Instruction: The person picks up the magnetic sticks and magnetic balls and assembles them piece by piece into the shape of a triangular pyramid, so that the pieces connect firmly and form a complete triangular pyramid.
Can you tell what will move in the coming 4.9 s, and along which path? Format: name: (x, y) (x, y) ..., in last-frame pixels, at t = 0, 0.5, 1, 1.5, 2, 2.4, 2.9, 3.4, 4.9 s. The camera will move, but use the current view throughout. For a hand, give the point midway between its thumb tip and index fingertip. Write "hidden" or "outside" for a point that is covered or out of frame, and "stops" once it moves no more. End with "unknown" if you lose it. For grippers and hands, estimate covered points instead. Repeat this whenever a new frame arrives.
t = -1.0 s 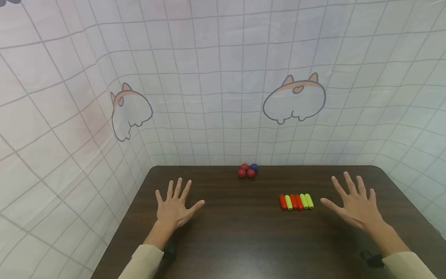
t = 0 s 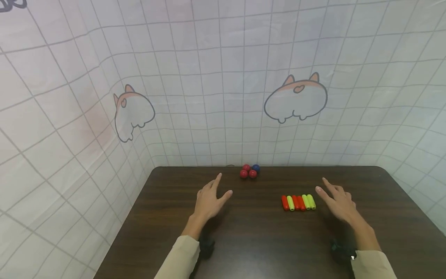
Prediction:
red magnetic ball: (244, 174) (244, 174) (244, 174) (244, 174) (244, 174) (244, 173) (242, 177) (239, 182) (250, 194)
yellow magnetic stick: (311, 201) (311, 201) (312, 198) (317, 197) (321, 196) (323, 195) (323, 193) (315, 192) (271, 195)
left hand: (225, 180) (233, 177) (238, 174) (242, 172) (244, 171) (244, 172) (242, 175) (240, 181) (250, 193)
right hand: (316, 182) (308, 189) (309, 190) (313, 194) (316, 193) (318, 193) (318, 192) (311, 190) (267, 194)

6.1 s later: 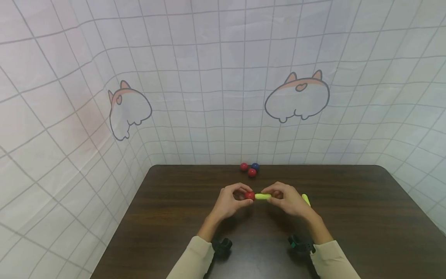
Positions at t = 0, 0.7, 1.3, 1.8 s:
red magnetic ball: (249, 196) (250, 205) (243, 206) (233, 205)
yellow magnetic stick: (263, 196) (260, 202) (254, 204) (244, 202)
left hand: (251, 194) (252, 202) (246, 204) (237, 203)
right hand: (263, 195) (261, 198) (260, 196) (263, 184)

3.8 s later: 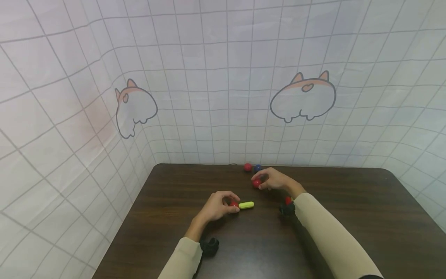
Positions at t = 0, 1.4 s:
red magnetic ball: (257, 183) (265, 189)
right hand: (254, 182) (261, 188)

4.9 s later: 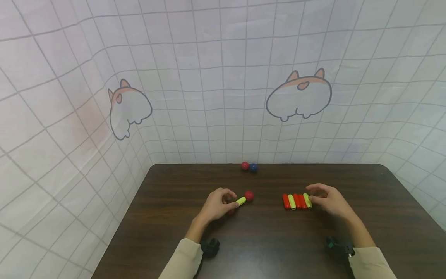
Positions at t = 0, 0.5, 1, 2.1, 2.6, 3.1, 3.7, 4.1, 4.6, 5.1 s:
red magnetic ball: (249, 196) (246, 195) (238, 193) stops
yellow magnetic stick: (307, 201) (309, 200) (310, 199) (310, 194) (297, 191) (275, 195) (254, 198) (248, 200) stops
right hand: (303, 191) (306, 194) (306, 196) (304, 191) (293, 188) (272, 193) (251, 194) (245, 196) stops

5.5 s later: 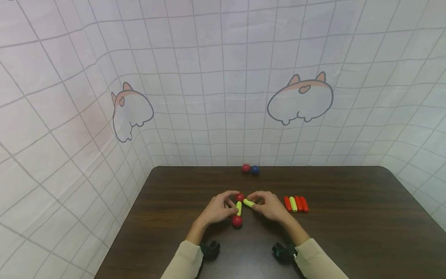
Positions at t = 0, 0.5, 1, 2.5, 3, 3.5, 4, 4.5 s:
red magnetic ball: (237, 222) (239, 222) (246, 226) (253, 224) stops
right hand: (248, 200) (248, 200) (250, 202) (262, 188) (263, 178) (257, 169) stops

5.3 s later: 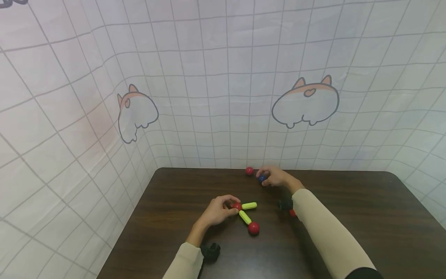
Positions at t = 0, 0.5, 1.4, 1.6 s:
blue magnetic ball: (263, 179) (264, 180) (265, 190) (264, 193)
right hand: (258, 179) (259, 180) (260, 190) (260, 192)

